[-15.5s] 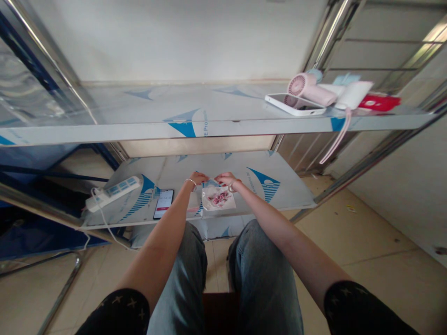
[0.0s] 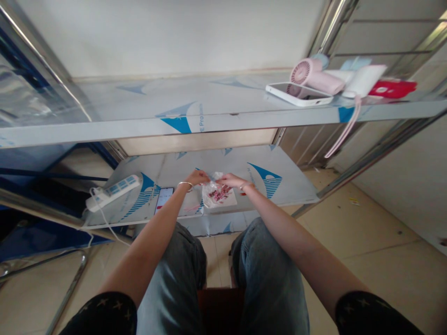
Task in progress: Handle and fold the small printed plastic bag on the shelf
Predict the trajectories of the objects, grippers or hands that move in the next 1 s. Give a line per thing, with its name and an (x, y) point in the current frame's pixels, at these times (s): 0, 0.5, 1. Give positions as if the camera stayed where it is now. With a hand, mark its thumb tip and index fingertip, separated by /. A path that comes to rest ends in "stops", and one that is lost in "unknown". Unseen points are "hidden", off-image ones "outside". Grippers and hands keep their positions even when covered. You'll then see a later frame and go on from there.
small clear plastic bag: (213, 182) (214, 179) (212, 172)
left hand: (207, 180)/(209, 181) (209, 171)/(209, 175) (205, 165)/(206, 169)
right hand: (214, 183)/(217, 187) (216, 185)/(217, 187) (218, 172)/(217, 173)

